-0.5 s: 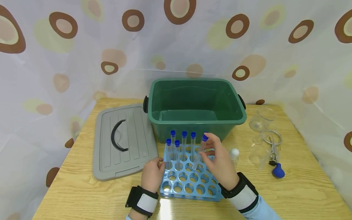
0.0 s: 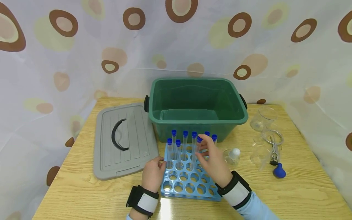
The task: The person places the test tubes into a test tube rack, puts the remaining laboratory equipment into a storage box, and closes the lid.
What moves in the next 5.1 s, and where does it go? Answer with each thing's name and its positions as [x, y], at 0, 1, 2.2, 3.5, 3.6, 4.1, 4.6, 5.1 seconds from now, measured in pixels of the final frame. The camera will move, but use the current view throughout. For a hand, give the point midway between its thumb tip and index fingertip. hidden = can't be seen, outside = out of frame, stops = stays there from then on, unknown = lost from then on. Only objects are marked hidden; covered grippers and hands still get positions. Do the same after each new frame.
left hand: [170, 159] [170, 159] [170, 159] [169, 159] [169, 159] [169, 159] [148, 132] [162, 112]
right hand: [201, 144] [198, 146] [196, 145] [255, 160] [259, 160] [250, 155] [253, 154] [255, 121]

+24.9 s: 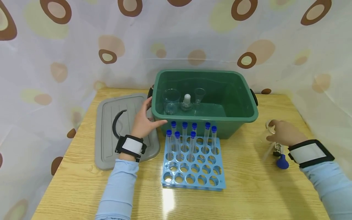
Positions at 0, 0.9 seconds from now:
small clear glass flask: [267, 136] [246, 88]
right hand: [269, 131] [249, 85]

